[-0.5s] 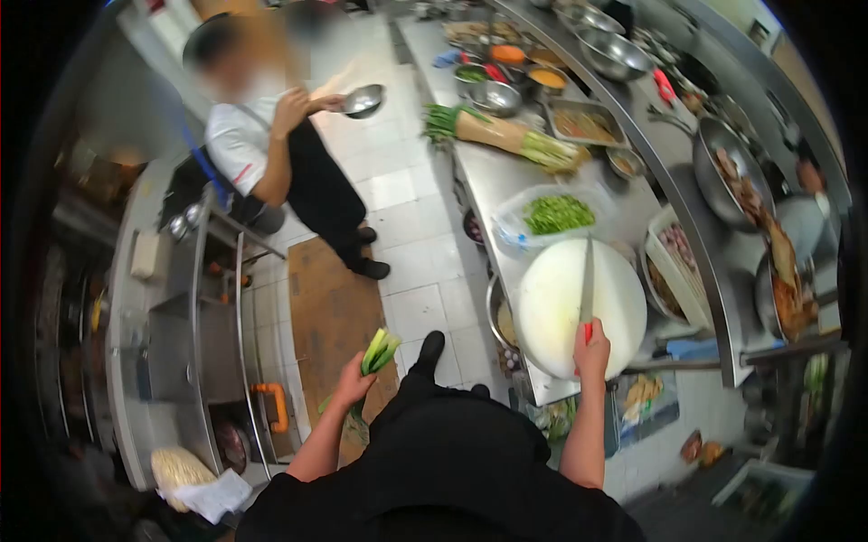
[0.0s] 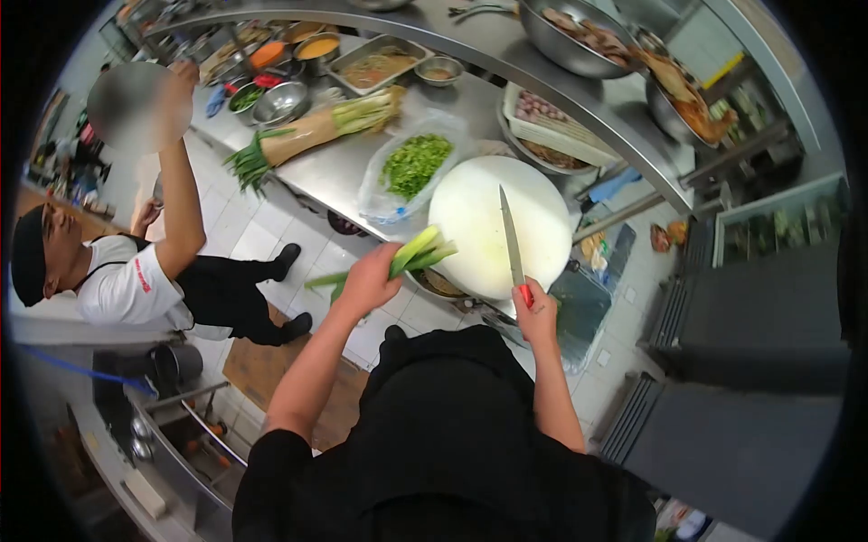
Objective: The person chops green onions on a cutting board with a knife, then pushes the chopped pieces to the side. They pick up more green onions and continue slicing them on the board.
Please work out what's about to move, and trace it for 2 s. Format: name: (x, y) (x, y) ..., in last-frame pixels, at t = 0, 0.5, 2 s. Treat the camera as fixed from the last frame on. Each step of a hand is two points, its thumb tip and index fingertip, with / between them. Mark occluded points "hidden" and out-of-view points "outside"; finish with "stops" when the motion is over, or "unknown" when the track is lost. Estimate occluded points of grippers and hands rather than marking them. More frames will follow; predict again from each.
red-handled kitchen knife: (513, 247) (562, 248) (521, 242)
small bunch of green onions: (396, 263) (465, 229) (474, 234)
left hand: (397, 276)/(401, 248) (500, 251)/(498, 206) (411, 432)/(408, 428)
right hand: (515, 290)/(521, 280) (555, 292)/(561, 282) (535, 293)/(537, 272)

